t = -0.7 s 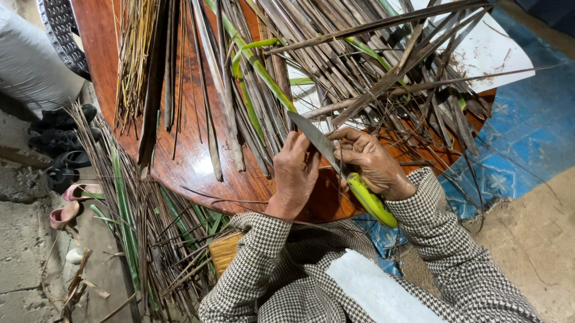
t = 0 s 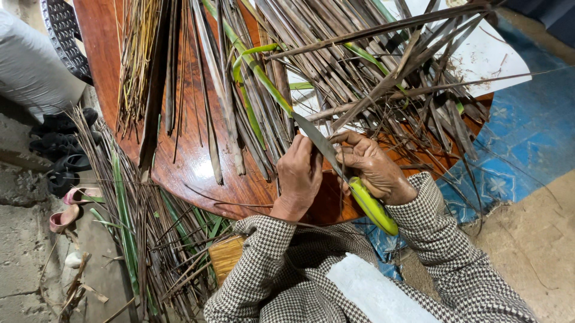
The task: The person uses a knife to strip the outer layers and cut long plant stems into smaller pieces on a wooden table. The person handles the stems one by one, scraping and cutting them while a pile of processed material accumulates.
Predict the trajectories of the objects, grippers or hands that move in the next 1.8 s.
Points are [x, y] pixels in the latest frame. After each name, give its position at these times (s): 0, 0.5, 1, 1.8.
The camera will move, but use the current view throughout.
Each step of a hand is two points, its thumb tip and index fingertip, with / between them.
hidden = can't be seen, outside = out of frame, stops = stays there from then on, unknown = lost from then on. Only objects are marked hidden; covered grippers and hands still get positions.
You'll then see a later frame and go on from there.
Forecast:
knife with green handle: [347, 178] [346, 179] [348, 177] [380, 138]
left hand: [316, 149]/[317, 154] [323, 150]/[324, 152] [325, 154]/[328, 150] [315, 172]/[315, 179]
right hand: [335, 157]/[329, 143] [335, 157]/[332, 141] [336, 156]/[334, 147] [370, 111]/[368, 100]

